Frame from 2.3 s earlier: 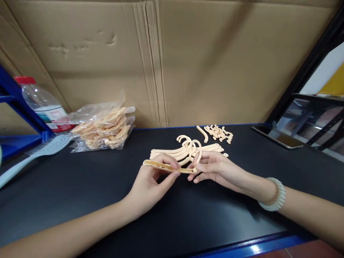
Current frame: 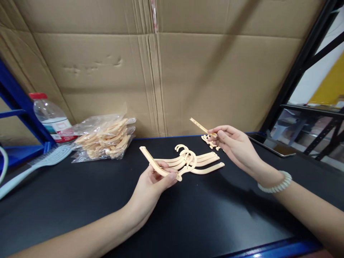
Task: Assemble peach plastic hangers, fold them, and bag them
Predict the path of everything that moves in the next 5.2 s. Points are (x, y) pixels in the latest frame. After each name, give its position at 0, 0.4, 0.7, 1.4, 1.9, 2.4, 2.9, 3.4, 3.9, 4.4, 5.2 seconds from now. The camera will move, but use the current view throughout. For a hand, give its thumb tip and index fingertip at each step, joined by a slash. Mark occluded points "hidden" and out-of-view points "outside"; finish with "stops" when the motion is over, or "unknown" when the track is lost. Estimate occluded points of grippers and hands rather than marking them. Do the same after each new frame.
peach plastic hanger: (176, 176) (175, 175) (176, 176) (178, 179) (182, 181) (183, 177) (187, 159) (189, 171) (185, 158) (184, 155) (182, 154)
peach hanger arm piece: (203, 128) (195, 137) (196, 149) (196, 156) (199, 161) (199, 160) (207, 161) hidden hidden hidden hidden
peach plastic hanger: (190, 168) (190, 168) (190, 168) (190, 168) (190, 168) (190, 168) (190, 168) (190, 168) (185, 155) (184, 152) (182, 151)
left hand: (178, 172)/(168, 168) (178, 175)/(163, 176) (179, 178)/(162, 175) (181, 182)/(165, 175) (183, 182)/(165, 177) (180, 176)/(163, 177) (162, 163)/(157, 160) (162, 180)/(160, 181) (161, 163)/(159, 164) (159, 161)/(162, 157) (160, 161)/(163, 158)
right hand: (217, 130)/(214, 132) (204, 150)/(203, 138) (191, 167)/(189, 160) (187, 177)/(185, 167) (186, 185)/(185, 175) (183, 181)/(186, 175) (215, 162)/(217, 157) (213, 173)/(214, 173) (206, 160)/(207, 161) (206, 157)/(204, 155) unknown

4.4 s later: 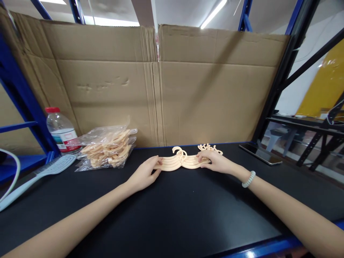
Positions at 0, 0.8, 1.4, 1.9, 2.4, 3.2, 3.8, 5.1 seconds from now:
left hand: (159, 169)/(162, 166) (160, 169)/(163, 166) (159, 169)/(163, 167) (163, 171)/(165, 165) (174, 165)/(172, 155) (172, 161)/(170, 152) (172, 161)/(171, 152) (161, 168)/(166, 163)

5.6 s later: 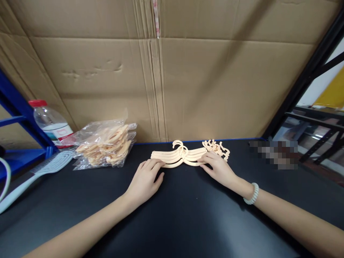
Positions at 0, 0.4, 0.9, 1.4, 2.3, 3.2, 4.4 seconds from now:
peach notched hanger end piece: hidden hidden (226, 150) (227, 147) (215, 151) stops
left hand: (161, 173)/(166, 166) (162, 172)/(166, 164) (161, 172)/(165, 164) (162, 171)/(167, 165) (158, 167)/(164, 166) stops
right hand: (201, 164)/(198, 165) (213, 152)/(208, 153) (230, 146)/(229, 148) (230, 150)/(234, 152) (211, 159)/(212, 162) (210, 160)/(214, 161) (211, 159)/(209, 160)

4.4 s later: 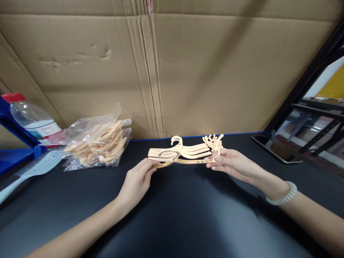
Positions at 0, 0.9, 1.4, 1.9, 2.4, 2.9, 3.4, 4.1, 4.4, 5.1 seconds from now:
peach plastic hanger: (176, 160) (176, 158) (178, 151) (171, 149) (177, 176) (179, 178) stops
peach notched hanger end piece: (218, 147) (222, 144) (226, 143) (227, 143) (228, 165) (228, 171) stops
left hand: (153, 167)/(160, 166) (154, 168)/(162, 167) (154, 170)/(162, 164) (145, 169)/(152, 166) (149, 184)/(153, 189) (150, 184)/(159, 185) (150, 172)/(155, 170) (148, 166)/(152, 162) stops
right hand: (213, 157)/(211, 158) (212, 157)/(213, 155) (214, 152)/(215, 152) (223, 147)/(220, 146) (228, 168)/(227, 167) (226, 174)/(228, 173) (229, 147)/(228, 150) (231, 149)/(235, 152) (229, 153)/(234, 154) (229, 153)/(232, 154)

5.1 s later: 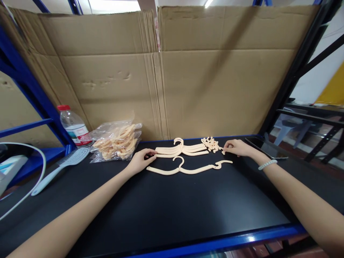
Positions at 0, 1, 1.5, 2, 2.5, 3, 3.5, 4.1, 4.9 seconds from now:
peach plastic hanger: (181, 153) (181, 153) (181, 153) (181, 153) (181, 153) (181, 153) (181, 153) (181, 145) (180, 148)
peach notched hanger end piece: (222, 150) (222, 150) (222, 150) (222, 150) (222, 150) (222, 150) (222, 150) (223, 146) (215, 142)
right hand: (222, 150)/(225, 151) (220, 149)/(224, 151) (220, 150)/(225, 152) (220, 149)/(225, 151) (220, 151)/(225, 151) (219, 150)/(225, 152) (220, 150)/(225, 152) (221, 145)/(226, 148) (208, 147)/(209, 149)

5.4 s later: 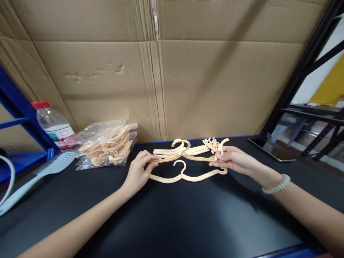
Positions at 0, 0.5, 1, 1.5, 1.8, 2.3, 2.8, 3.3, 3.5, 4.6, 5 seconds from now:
peach plastic hanger: (182, 154) (182, 151) (180, 146) (180, 161) (182, 177) (183, 172) (184, 172) (184, 170) stops
peach notched hanger end piece: (221, 147) (224, 143) (226, 139) (233, 146) (229, 168) (229, 168) (227, 164) hidden hidden (227, 162) (229, 163)
left hand: (156, 162)/(161, 160) (156, 162)/(160, 160) (157, 162)/(161, 161) (148, 170)/(147, 173) (147, 183)/(147, 188) (155, 178)/(155, 182) (155, 183)/(158, 178) (157, 178)/(159, 181) (159, 176)/(159, 179) (157, 174)/(158, 173) (157, 174)/(158, 174)
right hand: (213, 156)/(217, 156) (211, 154)/(218, 153) (215, 148)/(216, 147) (228, 149)/(225, 148) (230, 171)/(229, 170) (228, 173)/(229, 171) (223, 160)/(223, 159) (211, 178)/(210, 173) (211, 175)/(210, 171) (229, 163)/(227, 161) (230, 166)/(227, 164)

